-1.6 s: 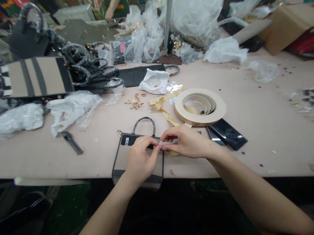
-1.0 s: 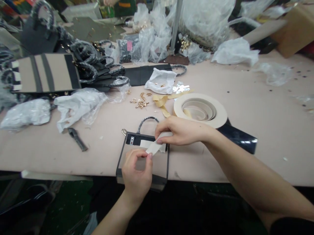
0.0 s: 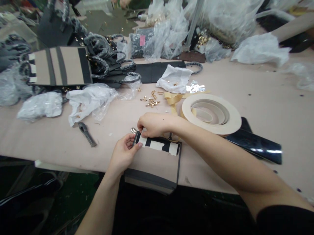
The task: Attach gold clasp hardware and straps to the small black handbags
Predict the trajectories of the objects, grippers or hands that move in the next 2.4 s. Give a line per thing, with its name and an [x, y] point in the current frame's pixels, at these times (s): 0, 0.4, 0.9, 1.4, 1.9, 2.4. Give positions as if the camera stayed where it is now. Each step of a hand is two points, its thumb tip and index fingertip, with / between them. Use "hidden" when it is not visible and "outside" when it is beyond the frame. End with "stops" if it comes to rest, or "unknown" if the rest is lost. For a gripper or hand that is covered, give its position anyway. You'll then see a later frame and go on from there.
beige and black striped handbag panel with tape patches: [153, 164] [153, 164] [153, 164] [152, 166] [152, 170] [150, 172]
short strip of white tape: [143, 140] [143, 140] [142, 142] [142, 144] [142, 147] [140, 144]
left hand: [144, 143]/[139, 137] [145, 140]/[143, 137] [145, 137]/[145, 135] [145, 137]/[144, 139] [149, 139]/[142, 142] [145, 139]/[143, 140]
right hand: [145, 135]/[143, 134] [144, 135]/[143, 133] [144, 135]/[142, 138] [162, 120]/[161, 120] [210, 105]/[208, 107] [226, 111]/[237, 103]

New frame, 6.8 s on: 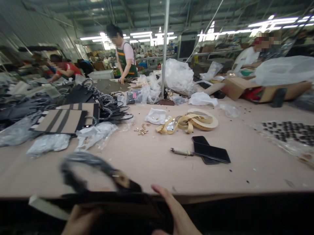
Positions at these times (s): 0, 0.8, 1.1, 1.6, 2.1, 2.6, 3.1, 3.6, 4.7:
beige and black striped handbag panel: [118, 212] [140, 183] [141, 186] [140, 185] [144, 189] stops
gold clasp: hidden hidden hidden [147, 128] [142, 158] [143, 160] [143, 159] [143, 156] [145, 160]
left hand: [101, 203]/[100, 194] [127, 163]/[122, 153] [131, 162]/[126, 157] [134, 164]/[130, 163] [145, 159]/[143, 154] [144, 160]/[144, 157] [142, 161]/[144, 156] [141, 160]/[141, 158] [142, 161]/[143, 161]
right hand: [156, 229]/[156, 188] [141, 134]/[142, 129] [143, 129]/[144, 126] [146, 128]/[146, 128] [147, 159]/[142, 158] [147, 161]/[143, 162] [147, 161]/[143, 162] [146, 162]/[142, 160] [143, 162]/[143, 159]

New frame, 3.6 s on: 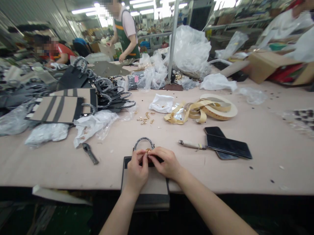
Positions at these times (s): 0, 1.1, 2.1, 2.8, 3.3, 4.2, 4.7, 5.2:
beige and black striped handbag panel: [150, 183] [150, 183] [146, 188] [143, 202] [145, 206] [145, 211] stops
gold clasp: [148, 151] [150, 155] [162, 143] [156, 198] [152, 202] [152, 208] stops
left hand: [146, 155]/[145, 152] [146, 156]/[148, 156] [136, 172]/[135, 156] [127, 226]/outside [129, 234]/outside [131, 229]/outside [136, 231]/outside [132, 227]/outside
right hand: [151, 157]/[147, 155] [149, 157]/[149, 154] [164, 145]/[162, 139] [161, 203]/[154, 192] [157, 209]/[145, 207] [157, 217]/[147, 211] [154, 209]/[148, 206] [151, 215]/[153, 209]

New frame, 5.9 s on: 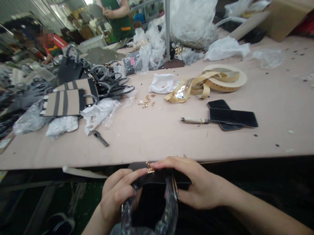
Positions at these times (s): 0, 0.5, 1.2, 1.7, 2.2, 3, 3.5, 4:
beige and black striped handbag panel: [152, 176] [153, 184] [153, 181] [153, 182] [152, 181] [155, 163] [158, 166] [160, 164]
gold clasp: [150, 169] [149, 176] [151, 173] [153, 174] [152, 166] hidden hidden hidden
left hand: [141, 182]/[137, 194] [135, 192]/[135, 202] [138, 187]/[134, 196] [136, 187]/[136, 195] [144, 171]/[140, 164] [139, 159]/[141, 155] [146, 153]/[151, 152] [143, 155]/[148, 155]
right hand: [170, 194]/[155, 165] [168, 188]/[160, 188] [169, 183]/[161, 182] [169, 185]/[161, 184] [159, 171]/[160, 167] [160, 150]/[161, 145] [160, 148]/[158, 142] [159, 152]/[160, 146]

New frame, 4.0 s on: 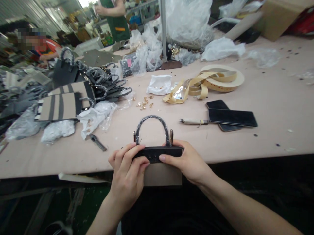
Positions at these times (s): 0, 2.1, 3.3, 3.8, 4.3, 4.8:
beige and black striped handbag panel: [159, 170] [153, 147] [155, 133] [153, 130] stops
right hand: [158, 157]/[159, 150] [155, 122]/[155, 117] [156, 112]/[161, 104] [155, 116]/[152, 112] [154, 116]/[153, 117] [154, 109]/[153, 107]

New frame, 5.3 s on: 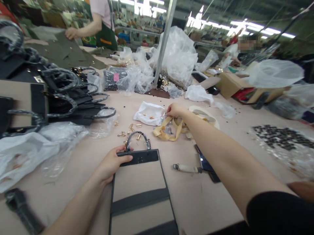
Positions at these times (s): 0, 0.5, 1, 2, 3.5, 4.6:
beige and black striped handbag panel: [141, 193] [140, 195] [141, 196] [141, 195] [139, 198] outside
small silver backing plate: [166, 114] [140, 157] [139, 158] [137, 161] [137, 160] hidden
right hand: [163, 112]/[167, 112] [143, 155]/[139, 156] [139, 159]/[137, 159] [139, 161]/[137, 160] [139, 160]/[139, 157] outside/[142, 206]

